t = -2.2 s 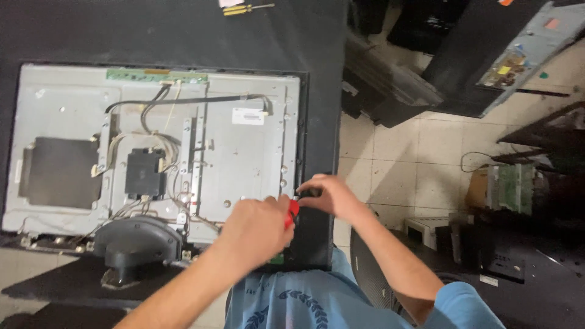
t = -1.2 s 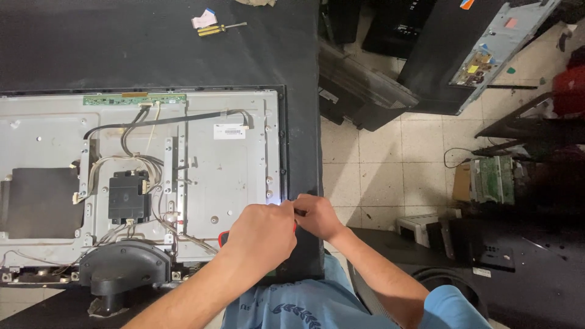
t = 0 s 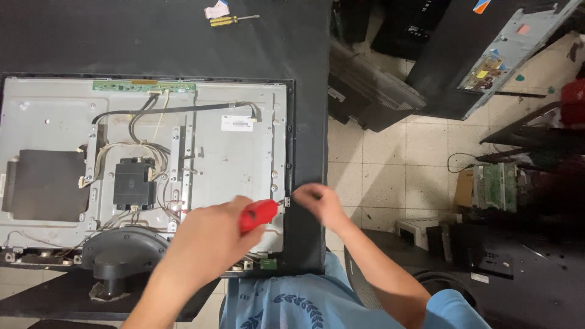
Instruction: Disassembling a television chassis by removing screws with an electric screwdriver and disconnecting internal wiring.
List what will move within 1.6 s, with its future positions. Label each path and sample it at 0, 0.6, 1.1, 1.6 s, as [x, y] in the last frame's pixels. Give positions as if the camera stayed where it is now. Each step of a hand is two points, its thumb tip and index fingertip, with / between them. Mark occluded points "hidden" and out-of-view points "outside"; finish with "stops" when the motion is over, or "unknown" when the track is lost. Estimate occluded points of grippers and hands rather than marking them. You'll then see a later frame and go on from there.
red electric screwdriver: [257, 215] [223, 245] [207, 269] [199, 283]
small metal bracket: [286, 202] [286, 202] [287, 202] [316, 197]
left hand: [259, 229]/[248, 217] [225, 258]/[220, 241] [209, 281]/[204, 263] [197, 297]/[196, 276]
right hand: [296, 194]/[294, 194] [298, 189]/[297, 200] [285, 210]/[288, 197] [318, 193]/[317, 193]

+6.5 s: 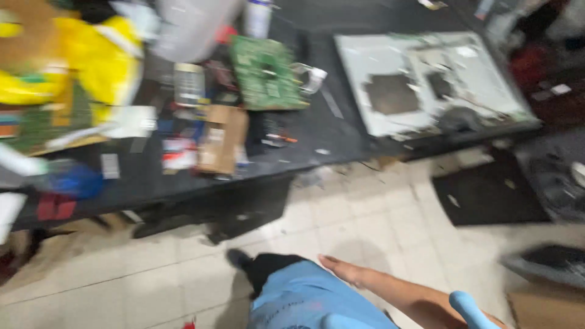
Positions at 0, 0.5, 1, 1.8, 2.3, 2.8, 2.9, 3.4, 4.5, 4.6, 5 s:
red electric screwdriver: hidden [323, 205] [406, 140] [414, 120] [415, 123] [358, 125] [347, 127] [347, 130] [416, 119] stops
right hand: [319, 259]/[320, 258] [446, 228]/[426, 234] [489, 174]/[478, 175] [507, 107]/[502, 107] [491, 109]/[482, 109] [395, 156]/[397, 149] [400, 153]/[401, 146] [410, 148]/[406, 141] stops

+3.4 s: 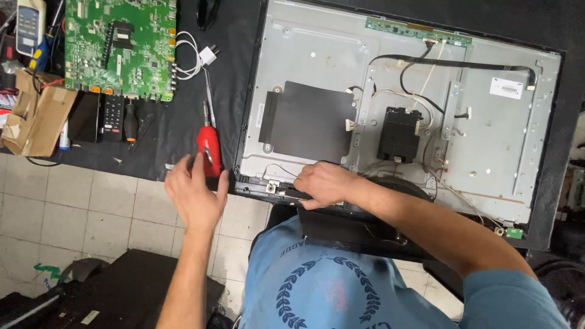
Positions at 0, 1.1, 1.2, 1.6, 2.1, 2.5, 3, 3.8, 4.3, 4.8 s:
red electric screwdriver: [209, 152] [260, 192] [263, 191] [271, 185] [272, 191] [270, 191] [270, 191] [259, 187] [261, 189] [261, 200]
left hand: [226, 171]/[201, 153] [266, 195]/[248, 194] [269, 192]/[250, 195] [280, 186]/[254, 193] [279, 199]/[258, 191] [275, 198]/[253, 193] [276, 197]/[253, 194] [264, 186]/[242, 187] [267, 190]/[244, 193] [266, 203]/[246, 196]
right hand: [302, 203]/[309, 189] [297, 206]/[307, 194] [296, 206]/[306, 193] [295, 205]/[307, 193] [291, 199]/[301, 188] [276, 186]/[277, 180] [275, 188]/[273, 180] [273, 187]/[270, 181] [272, 185]/[270, 180] [308, 152]/[304, 147]

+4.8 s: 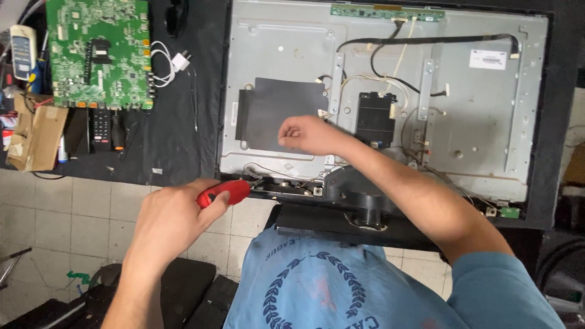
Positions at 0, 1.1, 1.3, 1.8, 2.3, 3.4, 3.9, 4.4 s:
red electric screwdriver: [225, 194] [289, 188] [290, 181] [274, 186] [352, 191] [540, 201] [542, 205] [553, 215]
left hand: [229, 196]/[215, 191] [291, 191]/[276, 187] [297, 186]/[282, 176] [271, 188]/[268, 176] [355, 207]/[343, 177] [560, 212]/[513, 193] [563, 214]/[515, 196] [568, 231]/[531, 216]
right hand: [281, 145]/[278, 141] [356, 112]/[355, 108] [402, 100]/[406, 117] [333, 124]/[340, 120] [557, 142]/[565, 142] [509, 212]/[511, 205] [507, 212]/[502, 205] [504, 213]/[503, 200]

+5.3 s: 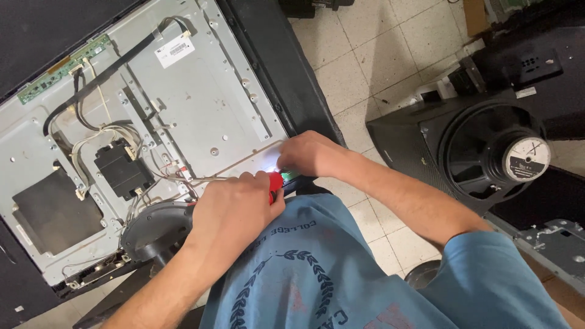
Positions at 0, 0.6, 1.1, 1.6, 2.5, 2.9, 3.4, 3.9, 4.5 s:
red electric screwdriver: [273, 184] [272, 184] [261, 186] [206, 228] [207, 239] [209, 237] [205, 241] [201, 242] [197, 246]
left hand: [282, 191]/[255, 196] [281, 191]/[254, 197] [268, 191]/[242, 194] [200, 233]/[195, 220] [199, 248]/[197, 232] [201, 244]/[202, 229] [195, 249]/[199, 233] [191, 249]/[195, 234] [186, 252]/[192, 237]
right hand: [278, 165]/[285, 169] [284, 166]/[282, 175] [276, 167]/[282, 171] [289, 123]/[287, 125] [295, 182]/[295, 164] [292, 160]/[296, 160] [289, 163]/[289, 155] [295, 159]/[297, 162] [301, 156]/[295, 162]

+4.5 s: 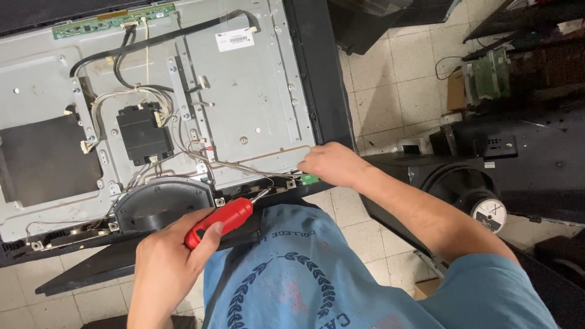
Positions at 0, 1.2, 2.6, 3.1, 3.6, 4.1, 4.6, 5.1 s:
red electric screwdriver: [220, 223] outside hidden hidden hidden outside outside [61, 253]
small metal bracket: [300, 172] [45, 186] hidden hidden hidden hidden hidden hidden
left hand: [214, 225]/[213, 214] outside unknown
right hand: [317, 167]/[311, 170] [17, 159]/outside outside outside outside [170, 305]/[186, 289] [235, 281]/[242, 268] [231, 266]/[232, 253]

